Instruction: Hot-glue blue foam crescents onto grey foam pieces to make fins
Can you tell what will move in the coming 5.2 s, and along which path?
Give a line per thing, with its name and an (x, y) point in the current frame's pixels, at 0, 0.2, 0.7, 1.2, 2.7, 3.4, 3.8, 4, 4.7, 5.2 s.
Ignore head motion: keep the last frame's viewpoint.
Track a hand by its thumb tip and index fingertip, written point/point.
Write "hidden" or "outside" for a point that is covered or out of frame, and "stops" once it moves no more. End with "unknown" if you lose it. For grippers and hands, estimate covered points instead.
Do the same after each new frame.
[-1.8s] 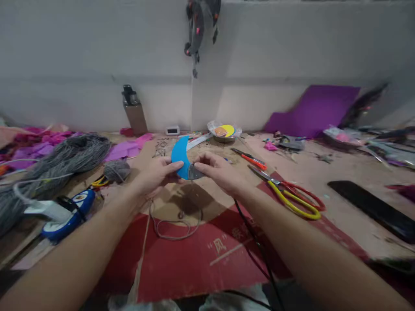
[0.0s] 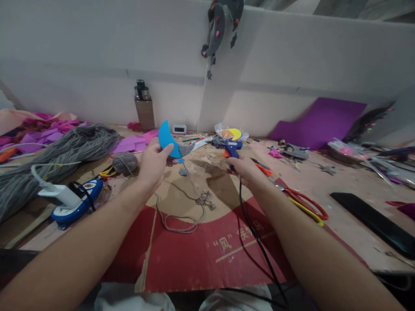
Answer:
blue hot glue gun: (229, 146) (226, 139) (208, 151) stops
right hand: (225, 161)/(224, 157) (220, 157)/(222, 143) (208, 166)/(205, 156) (206, 166)/(203, 156) (207, 165)/(204, 148) (207, 167)/(205, 157) (207, 165)/(204, 152) (208, 164)/(205, 149) (207, 166)/(204, 153) (206, 166)/(204, 155)

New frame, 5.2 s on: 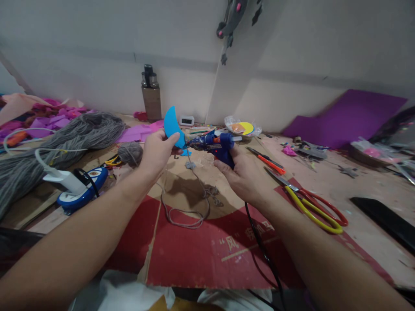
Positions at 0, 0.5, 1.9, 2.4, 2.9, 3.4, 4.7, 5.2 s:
blue foam crescent partly wrapped in grey: (174, 130) (181, 137) (197, 151) (201, 153) (205, 153) (205, 156) (202, 151) (212, 160)
blue hot glue gun: (219, 143) (235, 134) hidden hidden hidden hidden hidden hidden
left hand: (182, 133)/(180, 138) (189, 137)/(187, 142) (204, 154)/(200, 157) (209, 157)/(206, 160) (213, 156)/(209, 160) (214, 166)/(209, 161) (211, 158)/(210, 150) (199, 138)/(198, 158)
right hand: (216, 159)/(213, 147) (229, 146)/(228, 137) (209, 157)/(208, 158) (212, 156)/(213, 157) (213, 153)/(219, 157) (213, 155)/(220, 159) (214, 157)/(210, 153) (217, 150)/(223, 158)

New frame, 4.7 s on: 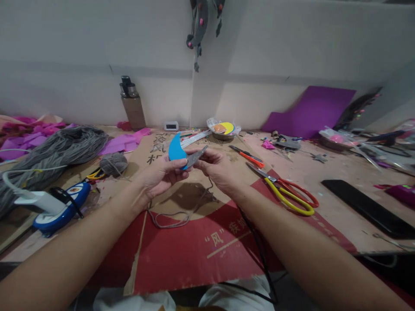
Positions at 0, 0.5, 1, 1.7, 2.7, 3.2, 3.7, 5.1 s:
blue foam crescent partly wrapped in grey: (180, 156) (193, 164) (189, 172) (184, 166) (150, 142) hidden hidden (162, 154)
blue hot glue gun: hidden hidden (219, 158) (219, 158) (219, 158) (219, 158) (216, 161) (195, 148)
grey yarn strand: (182, 209) (182, 210) (177, 215) (180, 212) (180, 208) (173, 192) hidden (176, 212)
left hand: (189, 162)/(189, 155) (178, 145)/(180, 164) (187, 160)/(183, 163) (191, 162)/(189, 162) (156, 138)/(151, 136) unknown
right hand: (190, 161)/(189, 157) (196, 154)/(203, 161) (188, 162)/(194, 168) (190, 156)/(194, 165) (183, 167)/(183, 173) (208, 183)/(193, 190) (212, 161)/(220, 168) (196, 163)/(193, 150)

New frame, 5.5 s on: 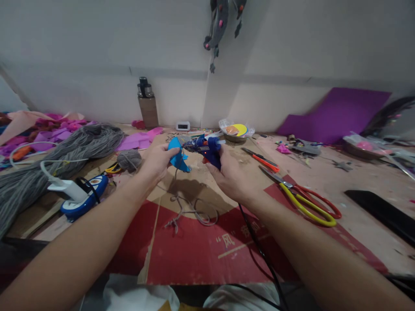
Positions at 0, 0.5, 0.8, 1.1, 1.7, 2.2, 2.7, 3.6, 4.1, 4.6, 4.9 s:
blue foam crescent partly wrapped in grey: (176, 153) (181, 156) (182, 158) (180, 156) (183, 157) (179, 152) (171, 148) (186, 149) (180, 150) (185, 158) (190, 164)
blue hot glue gun: (209, 148) (212, 145) (214, 144) (212, 146) (215, 143) (211, 147) (220, 142) (239, 161) (239, 161) (239, 161) hidden
grey yarn strand: (187, 209) (188, 209) (189, 210) (188, 210) (188, 210) (188, 209) (188, 208) (191, 204) (202, 205) (210, 206) (212, 205)
left hand: (181, 149)/(180, 149) (187, 153)/(185, 153) (189, 155)/(186, 154) (187, 153)/(185, 151) (189, 154)/(188, 154) (183, 149)/(183, 149) (176, 145)/(175, 144) (192, 147)/(191, 147) (187, 146)/(183, 145) (192, 155)/(188, 156) (195, 163)/(192, 164)
right hand: (209, 163)/(207, 150) (211, 160)/(209, 146) (212, 159)/(210, 143) (211, 160)/(209, 145) (213, 158)/(211, 143) (210, 161)/(208, 146) (216, 156)/(217, 145) (189, 162)/(195, 161) (204, 154)/(201, 154) (199, 160)/(196, 163) (201, 157)/(203, 160)

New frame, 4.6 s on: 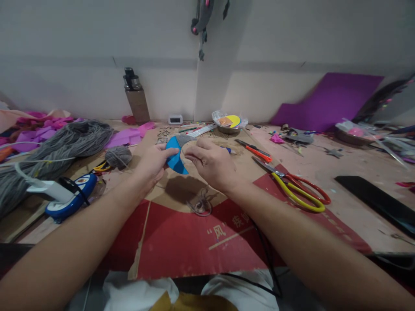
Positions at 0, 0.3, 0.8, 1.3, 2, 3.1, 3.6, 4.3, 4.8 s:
blue foam crescent partly wrapped in grey: (174, 153) (180, 159) (185, 165) (189, 166) (189, 159) (187, 156) (185, 154) (185, 157) (184, 150)
left hand: (181, 150)/(178, 150) (185, 157)/(182, 159) (189, 166)/(189, 168) (195, 169)/(192, 170) (197, 162)/(198, 160) (196, 162)/(192, 164) (194, 160)/(191, 160) (195, 163)/(195, 150) (178, 132)/(187, 158)
right hand: (187, 154)/(186, 157) (189, 151)/(192, 154) (194, 148)/(196, 154) (198, 147)/(202, 153) (201, 145)/(207, 151) (196, 148)/(204, 159) (198, 151)/(206, 157) (198, 151)/(206, 156) (198, 151)/(195, 152)

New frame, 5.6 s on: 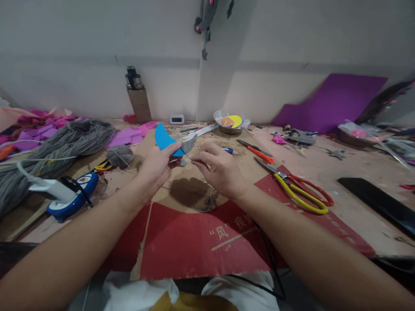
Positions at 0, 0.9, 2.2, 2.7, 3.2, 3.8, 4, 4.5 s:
blue foam crescent partly wrapped in grey: (171, 144) (182, 145) (161, 138) (157, 138) (156, 136) (156, 136) (155, 136) (160, 136)
blue hot glue gun: (227, 151) hidden (225, 145) (207, 133) (199, 141) stops
grey yarn strand: (206, 199) (203, 198) (196, 193) stops
left hand: (185, 143)/(177, 145) (194, 146)/(193, 152) (169, 133)/(166, 140) (164, 136)/(164, 140) (162, 135)/(163, 139) (163, 135)/(163, 140) (162, 134)/(163, 139) (168, 136)/(169, 142)
right hand: (195, 159)/(192, 164) (195, 156)/(198, 156) (223, 155)/(224, 153) (205, 152)/(202, 138) (200, 158)/(196, 143) (200, 158)/(195, 144) (200, 158)/(195, 143) (201, 157)/(196, 141)

